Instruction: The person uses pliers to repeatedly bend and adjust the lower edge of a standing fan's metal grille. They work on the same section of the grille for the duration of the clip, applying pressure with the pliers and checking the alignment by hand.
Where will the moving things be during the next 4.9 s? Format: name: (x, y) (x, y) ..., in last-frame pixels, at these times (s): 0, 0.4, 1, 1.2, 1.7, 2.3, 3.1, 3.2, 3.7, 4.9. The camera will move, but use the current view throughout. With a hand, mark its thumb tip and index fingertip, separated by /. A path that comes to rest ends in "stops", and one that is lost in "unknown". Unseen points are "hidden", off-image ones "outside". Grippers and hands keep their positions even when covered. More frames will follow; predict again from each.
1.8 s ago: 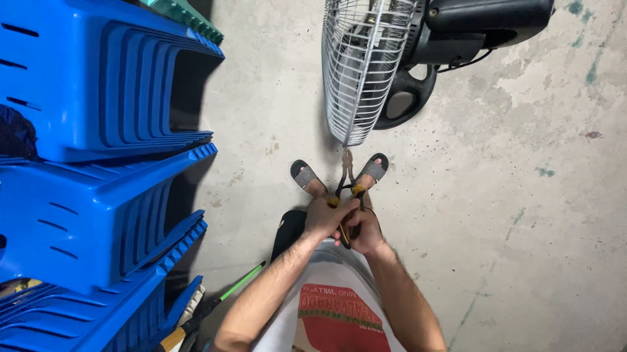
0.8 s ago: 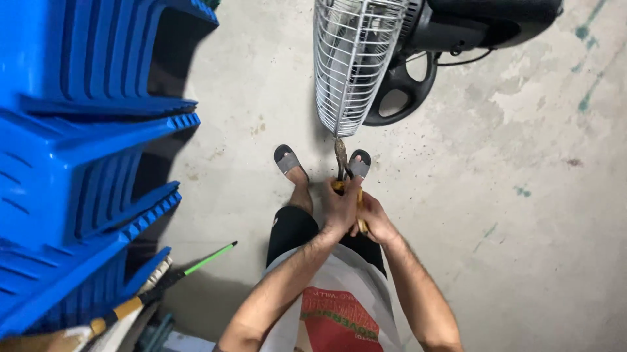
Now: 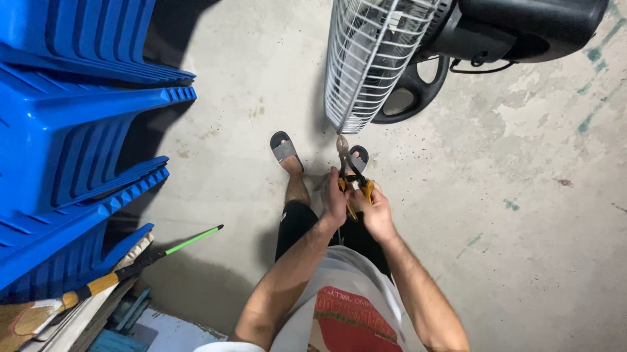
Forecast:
yellow and black handled pliers: (351, 176) (351, 169) (352, 168) (354, 167) (380, 198) (376, 196) (371, 208) (375, 209) (384, 194) (352, 179)
left hand: (332, 169)/(347, 179) (338, 163)/(350, 179) (327, 164)/(345, 183) (330, 163)/(347, 182) (358, 200)/(359, 193) (350, 201)/(359, 209) (357, 203)/(352, 195) (356, 200)/(357, 197) (340, 182)/(354, 185) (339, 186)/(328, 187)
right hand: (357, 192)/(354, 189) (369, 185)/(353, 198) (362, 183)/(370, 173) (365, 180)/(362, 185) (386, 211)/(392, 222) (390, 206)/(397, 211) (375, 243)/(364, 228) (367, 237)/(362, 227) (380, 223)/(369, 215) (369, 216)/(356, 203)

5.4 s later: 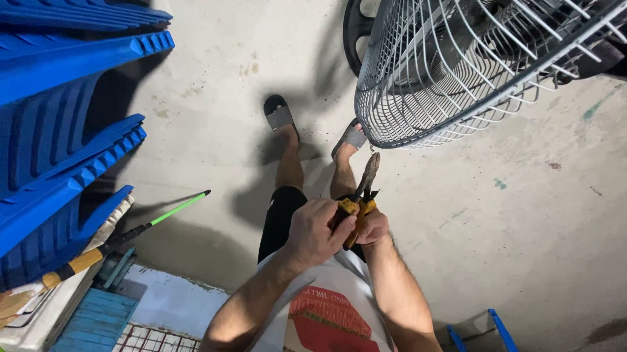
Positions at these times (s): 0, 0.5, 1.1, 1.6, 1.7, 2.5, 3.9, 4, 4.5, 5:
yellow and black handled pliers: (360, 198) (355, 195) (358, 194) (359, 195) (358, 195) (368, 198) (369, 204) (370, 202) (373, 202) (375, 208)
left hand: (353, 218)/(340, 214) (348, 215)/(345, 207) (349, 214)/(336, 213) (350, 214)/(337, 212) (350, 214)/(337, 212) (353, 210)/(344, 178) (359, 239)/(373, 211) (364, 239)/(377, 209) (374, 239)/(390, 207) (394, 240)/(373, 217)
right hand: (362, 230)/(350, 217) (360, 228)/(351, 218) (362, 227)/(350, 214) (362, 227)/(350, 214) (362, 228)/(350, 214) (379, 231)/(342, 210) (377, 230)/(359, 201) (378, 227)/(358, 201) (354, 243)/(378, 213) (360, 245)/(357, 233)

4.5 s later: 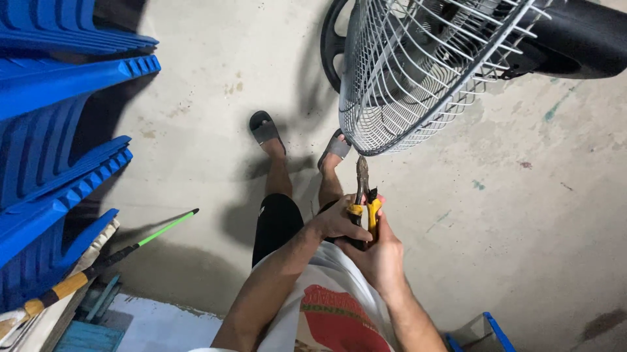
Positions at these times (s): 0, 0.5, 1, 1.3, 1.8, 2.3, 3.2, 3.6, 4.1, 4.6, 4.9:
left hand: (366, 237)/(380, 205) (385, 236)/(365, 216) (382, 238)/(367, 223) (379, 235)/(379, 220) (382, 232)/(403, 212) (390, 225)/(397, 204) (381, 230)/(367, 214) (368, 233)/(386, 208) (392, 223)/(379, 211) (385, 224)/(378, 213) (363, 224)/(391, 209)
right hand: (346, 241)/(369, 210) (353, 244)/(350, 232) (381, 246)/(356, 231) (399, 240)/(361, 227) (403, 234)/(392, 212) (376, 233)/(402, 208) (364, 240)/(352, 224) (369, 244)/(360, 218) (363, 238)/(362, 229) (383, 251)/(364, 240) (382, 250)/(356, 240)

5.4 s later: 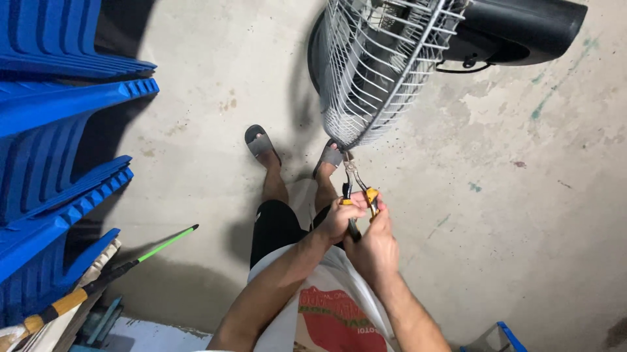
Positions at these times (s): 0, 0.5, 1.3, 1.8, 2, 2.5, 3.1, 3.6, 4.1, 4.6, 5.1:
yellow and black handled pliers: (357, 193) (351, 192) (346, 189) (332, 187) (320, 174) (326, 169) (327, 169) (332, 169) (341, 179) stops
left hand: (361, 213)/(378, 198) (366, 209)/(369, 200) (369, 202)/(354, 187) (351, 205)/(327, 182) (324, 194)/(304, 176) (316, 128)/(317, 122) (311, 129)/(311, 127) (312, 132)/(311, 127) (302, 125)/(302, 123) (308, 131)/(307, 129) (312, 131)/(318, 129)
right hand: (349, 234)/(385, 203) (351, 234)/(359, 214) (370, 227)/(345, 213) (341, 224)/(320, 207) (312, 214)/(302, 201) (317, 205)/(315, 196) (329, 207)/(328, 181) (328, 198)/(326, 192) (353, 213)/(335, 193) (345, 219)/(332, 200) (347, 221)/(335, 204)

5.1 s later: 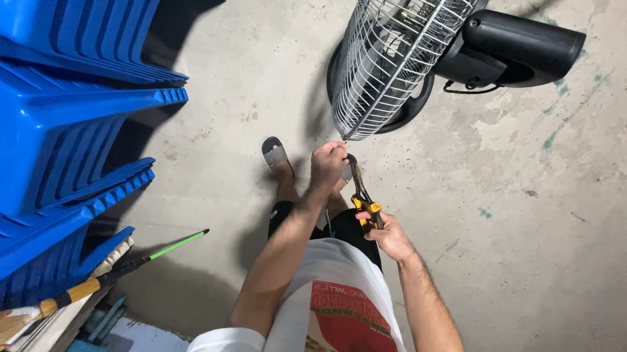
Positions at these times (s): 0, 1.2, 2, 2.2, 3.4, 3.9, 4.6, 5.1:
yellow and black handled pliers: (363, 197) (361, 206) (373, 185) (373, 182) (383, 180) (386, 176) (384, 179) (377, 194)
left hand: (342, 148)/(348, 147) (323, 117)/(320, 114) (345, 147)/(342, 147) stops
right hand: (369, 237)/(358, 219) (366, 243)/(355, 225) (376, 219)/(368, 193) (378, 216)/(370, 190) (400, 214)/(384, 193) (408, 209)/(394, 185) (411, 208)/(400, 199) (388, 231)/(373, 205)

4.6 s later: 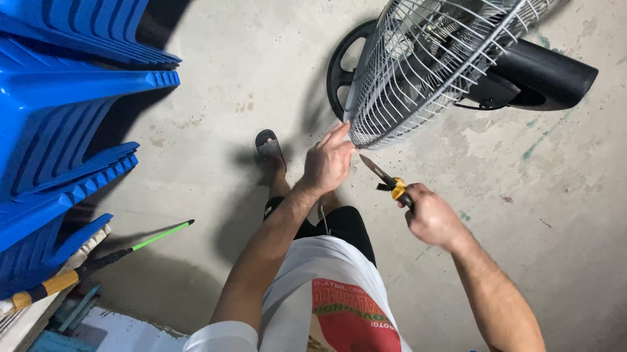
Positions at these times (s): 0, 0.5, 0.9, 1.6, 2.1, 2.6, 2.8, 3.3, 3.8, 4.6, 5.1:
yellow and black handled pliers: (390, 183) (380, 197) (374, 200) (381, 187) (378, 179) (374, 181) (374, 182) (376, 181) (377, 179) (369, 191) (373, 184)
left hand: (350, 150)/(350, 147) (351, 151)/(349, 149) (354, 153)/(351, 150) (348, 139)/(350, 131) (343, 134)/(348, 129) (342, 133)/(347, 130) (343, 135)/(348, 131) (345, 137)/(349, 134) stops
right hand: (415, 213)/(404, 204) (389, 234)/(375, 207) (373, 219)/(368, 214) (389, 218)/(376, 204) (385, 212)/(372, 195) (383, 214)/(370, 199) (382, 216)/(369, 200) (382, 215)/(371, 199) (377, 198)/(375, 192) (376, 222)/(366, 203) (378, 217)/(365, 195)

